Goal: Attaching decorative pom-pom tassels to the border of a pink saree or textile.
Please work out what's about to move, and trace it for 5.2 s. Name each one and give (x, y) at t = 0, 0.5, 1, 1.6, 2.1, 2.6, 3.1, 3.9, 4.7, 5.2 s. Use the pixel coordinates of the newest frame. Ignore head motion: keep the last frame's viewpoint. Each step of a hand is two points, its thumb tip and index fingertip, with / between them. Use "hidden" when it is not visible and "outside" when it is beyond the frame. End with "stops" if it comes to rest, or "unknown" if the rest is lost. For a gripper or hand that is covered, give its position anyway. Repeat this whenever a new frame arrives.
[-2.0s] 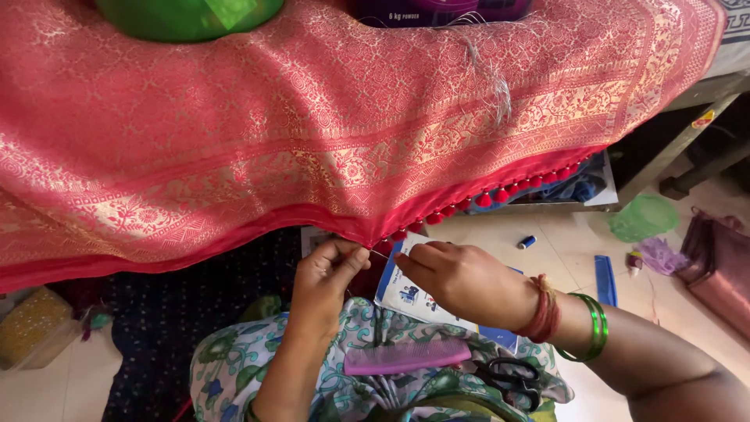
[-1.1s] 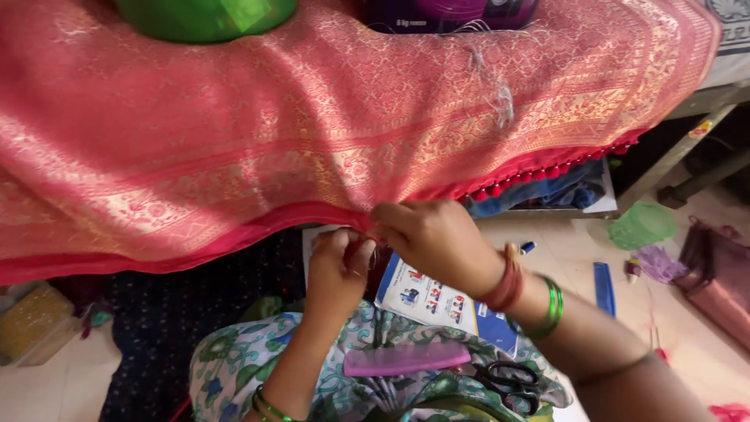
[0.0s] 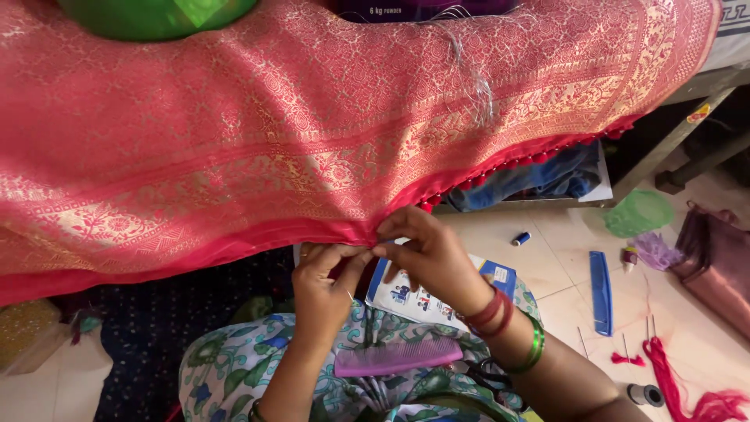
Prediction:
left hand: (366, 254)/(360, 249) (371, 265)/(357, 263) (354, 245)/(352, 251) (355, 253)/(349, 253) (377, 261)/(371, 252) (366, 254)/(362, 254) (366, 257)/(367, 255) (375, 270)/(371, 264) (351, 261)/(352, 247) (348, 234)/(338, 243)
right hand: (381, 250)/(382, 234) (375, 247)/(374, 249) (374, 244)/(374, 246) (370, 242)/(371, 242) (398, 264)/(392, 259) (381, 254)/(363, 239) (385, 251)/(379, 242) (378, 230)/(389, 221) (386, 246)/(386, 240) (397, 242)/(375, 239)

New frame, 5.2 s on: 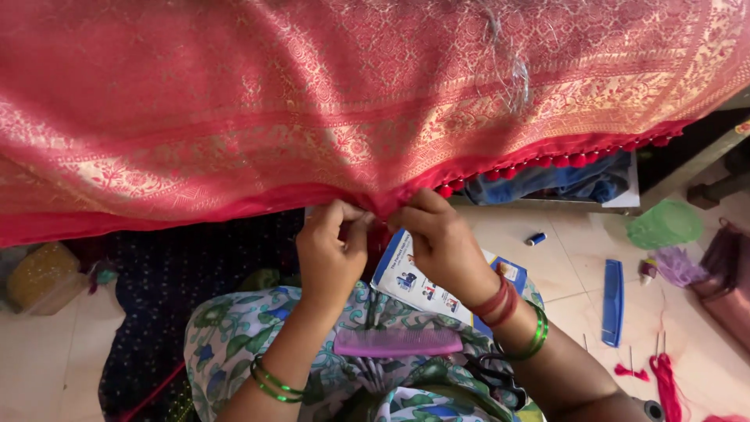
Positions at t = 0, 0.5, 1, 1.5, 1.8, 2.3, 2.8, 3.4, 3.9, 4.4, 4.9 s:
pink saree with gold border: (349, 101) (340, 107) (356, 109) (328, 120) (318, 124) (328, 121) (341, 117) (353, 159) (350, 166) (317, 136) (298, 110)
black-handled scissors: (487, 369) (487, 369) (487, 369) (487, 369) (487, 369) (487, 369) (487, 369) (487, 369) (489, 365) (500, 313) (456, 274)
red thread tassel offcut: hidden hidden hidden hidden hidden hidden (377, 235) (373, 208) (366, 195) (376, 180) (372, 195)
left hand: (366, 214)/(355, 222) (388, 220)/(387, 213) (378, 225)/(379, 225) (386, 232)/(374, 221) (384, 230)/(385, 230) (391, 238)/(390, 233) (360, 207)/(355, 211) (372, 230)/(372, 230) (361, 211)/(360, 211) (356, 192)/(350, 200) (350, 210)/(344, 215)
right hand: (415, 226)/(393, 221) (402, 233)/(404, 225) (395, 225)/(393, 206) (395, 227)/(386, 214) (401, 238)/(400, 221) (405, 242)/(406, 224) (411, 225)/(420, 227) (395, 273)/(387, 268) (513, 395)/(501, 364) (520, 372)/(514, 360) (468, 309)/(486, 309)

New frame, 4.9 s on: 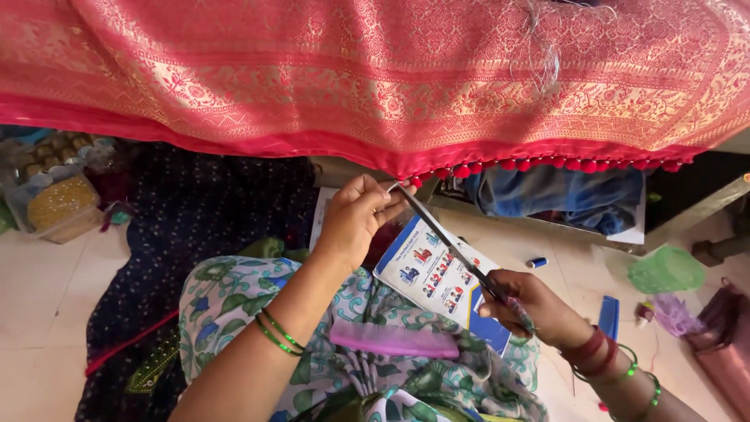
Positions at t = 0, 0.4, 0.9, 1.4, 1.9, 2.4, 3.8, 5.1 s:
pink saree with gold border: (381, 73) (386, 68) (381, 68) (379, 71) (403, 68) (403, 68) (415, 85) (422, 85)
black-handled scissors: (475, 272) (524, 252) (482, 217) (464, 209) (471, 234) (494, 332) (480, 312) (480, 313)
red thread tassel offcut: (401, 188) (397, 187) (395, 191) (395, 194) (387, 214) (388, 212) (500, 255) (500, 255)
left hand: (384, 193)/(378, 196) (406, 172)/(406, 176) (397, 194)/(406, 196) (399, 196)/(405, 198) (387, 213)/(393, 216) (381, 220)/(387, 219) (410, 167)/(413, 189) (413, 187)/(418, 180)
right hand: (480, 309)/(497, 312) (532, 302)/(550, 292) (501, 269)/(523, 235) (478, 264)/(504, 229) (490, 275)/(508, 253) (529, 376)/(529, 355) (499, 303)/(498, 300) (496, 303)/(496, 303)

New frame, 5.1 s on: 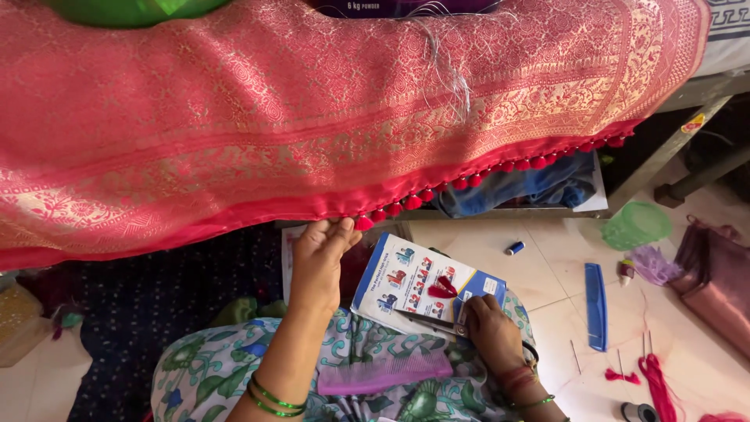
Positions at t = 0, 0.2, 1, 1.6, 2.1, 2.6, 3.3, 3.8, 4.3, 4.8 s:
black-handled scissors: (451, 327) (450, 326) (451, 326) (452, 326) (449, 325) (426, 322) (444, 324) (430, 334) stops
left hand: (347, 221)/(352, 212) (348, 222)/(351, 211) (348, 220)/(351, 206) (353, 217)/(355, 207) (89, 200)/(84, 165) (134, 176)/(124, 145) (129, 194)/(139, 165) (245, 234)/(228, 210) unknown
right hand: (468, 309)/(469, 308) (469, 310)/(469, 307) (469, 309)/(470, 307) (469, 309)/(470, 306) (468, 309)/(468, 306) (438, 306)/(436, 300) (461, 309)/(461, 307) (450, 318)/(449, 310) stops

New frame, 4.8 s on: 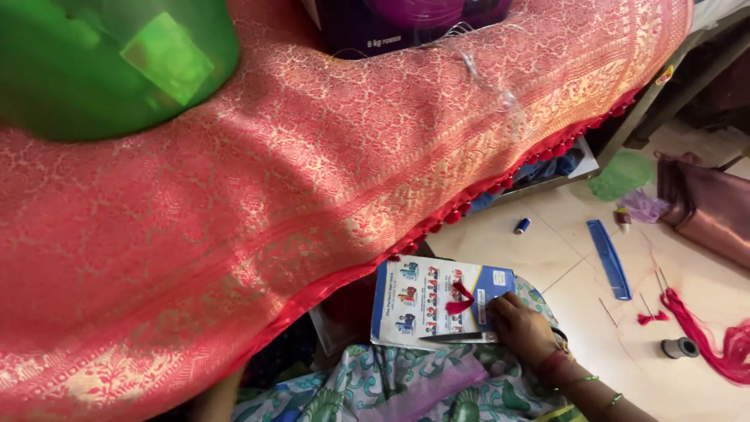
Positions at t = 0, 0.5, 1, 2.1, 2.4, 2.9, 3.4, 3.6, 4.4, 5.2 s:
pink saree with gold border: (340, 182) (340, 182) (326, 155) (304, 177) stops
small red tassel: (653, 318) (653, 318) (653, 318) (653, 318) (653, 318) (632, 311) (619, 307) (616, 312) hidden outside
sewing needle: (646, 304) (646, 304) (646, 304) (646, 304) (646, 304) hidden hidden hidden hidden (441, 335)
left hand: (262, 329)/(255, 309) (318, 335)/(310, 321) (367, 238)/(373, 220) (339, 328)/(348, 311) (345, 341)/(357, 331) (374, 343)/(386, 339) (380, 348)/(390, 345) (377, 346)/(386, 344) (459, 368)/(441, 324) (431, 344)/(430, 328)
right hand: (494, 315)/(489, 307) (495, 308)/(491, 301) (491, 308)/(489, 304) (533, 282)/(532, 279) (585, 284)/(585, 285) (623, 279)/(636, 272) (611, 284)/(625, 285) (610, 291)/(621, 283) (468, 352)/(459, 343) (449, 304)/(442, 305)

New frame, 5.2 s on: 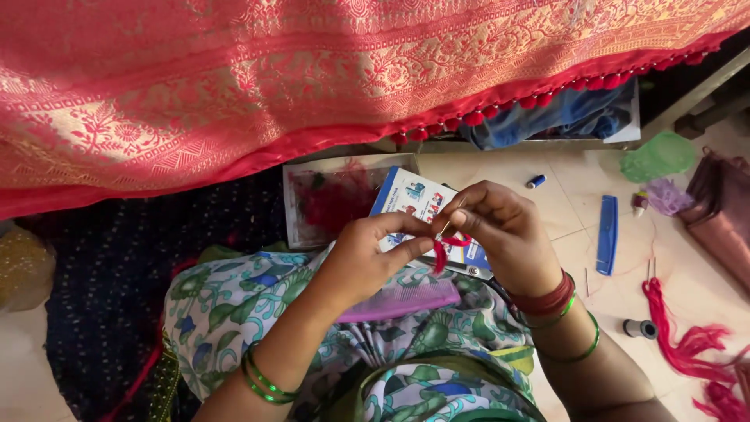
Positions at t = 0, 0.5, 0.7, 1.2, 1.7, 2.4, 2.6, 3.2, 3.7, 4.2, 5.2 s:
pink saree with gold border: (328, 70) (328, 70) (348, 50) (345, 56) (352, 66) (342, 64) (341, 65) (360, 53) (353, 63) (357, 58) (319, 71)
small red tassel: (439, 254) (435, 246) (413, 253) (425, 222) (401, 218) (397, 221) (381, 222) (397, 205) (405, 203) (408, 179) (350, 148)
sewing needle: (446, 225) (431, 225) (413, 232) (429, 204) hidden hidden hidden hidden (414, 172) hidden hidden
left hand: (429, 244)/(432, 232) (402, 209)/(381, 172) (404, 151)/(404, 132) (400, 163)/(398, 162) (389, 201)/(391, 196) (388, 205)/(392, 198) (375, 186)/(396, 207) (392, 186)/(398, 217) (397, 184)/(419, 193) (401, 189)/(413, 190) (359, 204)/(340, 166)
right hand: (459, 212)/(452, 212) (439, 219)/(433, 218) (426, 222)/(423, 220) (443, 201)/(444, 198) (412, 204)/(405, 207) (411, 204)/(403, 203) (396, 203)/(398, 184) (420, 188)/(424, 176) (446, 152)/(454, 153) (459, 157)/(462, 154) (560, 263)/(562, 261)

